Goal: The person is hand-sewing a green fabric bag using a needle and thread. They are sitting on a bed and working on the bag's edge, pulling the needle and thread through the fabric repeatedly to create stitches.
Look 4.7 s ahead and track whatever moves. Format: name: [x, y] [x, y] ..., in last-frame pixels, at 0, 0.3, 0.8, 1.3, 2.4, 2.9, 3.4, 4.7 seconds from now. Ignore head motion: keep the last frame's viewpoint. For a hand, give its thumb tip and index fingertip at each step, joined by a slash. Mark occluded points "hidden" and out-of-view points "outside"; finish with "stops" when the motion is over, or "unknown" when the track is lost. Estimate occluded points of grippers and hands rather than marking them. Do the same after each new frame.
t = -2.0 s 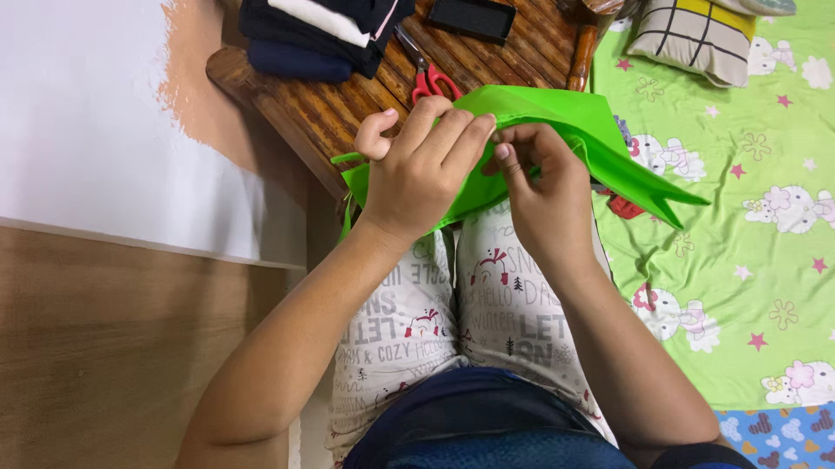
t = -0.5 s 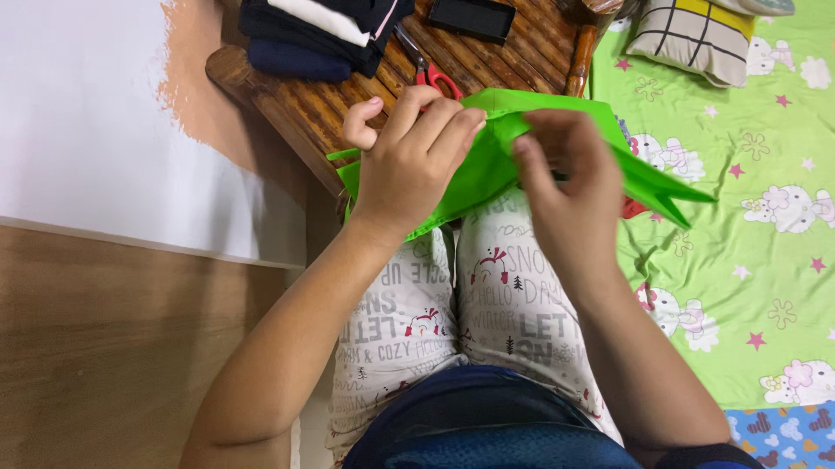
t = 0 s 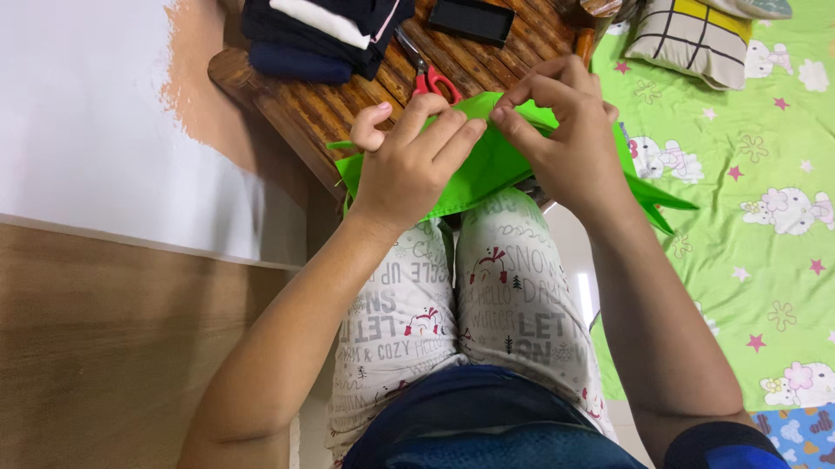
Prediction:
green fabric bag: [496, 156] [492, 150] [480, 132] [493, 134] [471, 146] stops
sewing needle with thread: hidden [499, 89] [541, 62] hidden [477, 130] [482, 119] [483, 115] [491, 109]
left hand: [461, 134]/[476, 124] [462, 145]/[472, 137] [446, 181]/[457, 176] [427, 192]/[446, 184] [451, 120]/[442, 111] [456, 111]/[453, 98] [458, 113]/[450, 104] [452, 114]/[448, 89]
right hand: [495, 120]/[509, 111] [503, 98]/[514, 98] [543, 57]/[543, 69] [647, 25]/[675, 38] [481, 130]/[491, 122] [499, 124]/[501, 118] [498, 120]/[502, 115] [506, 117]/[512, 107]

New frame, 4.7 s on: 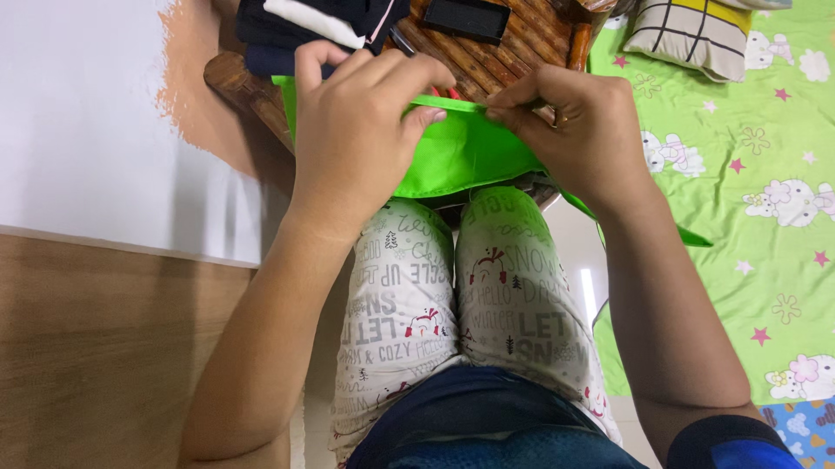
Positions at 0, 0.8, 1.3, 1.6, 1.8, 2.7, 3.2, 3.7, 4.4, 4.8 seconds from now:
green fabric bag: [467, 146] [467, 149] [469, 151] [470, 157] [468, 158] [467, 160] [466, 152] [469, 154] [476, 155] [482, 169]
sewing needle with thread: [483, 106] [480, 97] [474, 101] [472, 104] [473, 106] [474, 118] [485, 108] [482, 106] [488, 117] [491, 124]
left hand: [443, 112]/[439, 86] [460, 109]/[444, 102] [453, 105]/[442, 108] [448, 111]/[437, 107] [452, 111]/[435, 112] [455, 128]/[442, 111] [446, 116]/[449, 100] [462, 117]/[451, 109] [461, 111]/[451, 109] [452, 138]/[458, 125]
right hand: [498, 114]/[504, 104] [495, 103]/[509, 96] [489, 106]/[503, 96] [488, 111]/[498, 99] [489, 111]/[497, 101] [488, 128]/[489, 117] [497, 123]/[501, 114] [500, 120]/[499, 111] [511, 106]/[516, 99] [516, 112]/[518, 112]

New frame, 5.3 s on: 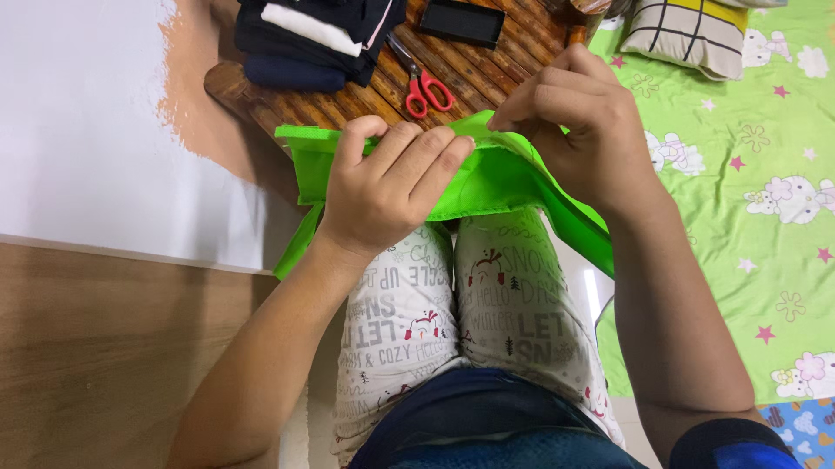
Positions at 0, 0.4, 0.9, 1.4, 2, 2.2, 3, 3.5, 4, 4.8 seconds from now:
green fabric bag: [483, 177] [484, 177] [484, 176] [480, 187] [476, 182] [475, 182] [477, 182] [475, 181] [475, 180] [468, 166]
sewing needle with thread: [488, 132] [488, 133] [483, 137] [484, 147] [480, 142] [478, 142] [475, 140] [473, 141] [470, 140] hidden
left hand: [445, 151]/[461, 136] [445, 150]/[461, 135] [453, 152]/[461, 136] [463, 150]/[463, 138] [462, 144]/[457, 134] [465, 144]/[460, 135] [464, 143]/[457, 138] [469, 138]/[454, 131] [468, 136]/[452, 134] [462, 130]/[446, 117]
right hand: [510, 130]/[507, 128] [512, 131]/[507, 129] [513, 137]/[505, 139] [501, 130]/[498, 143] [488, 130]/[490, 129] [486, 129]/[491, 133] [496, 140]/[487, 134] [496, 129]/[490, 133] [481, 130]/[482, 126] [497, 127]/[490, 80]

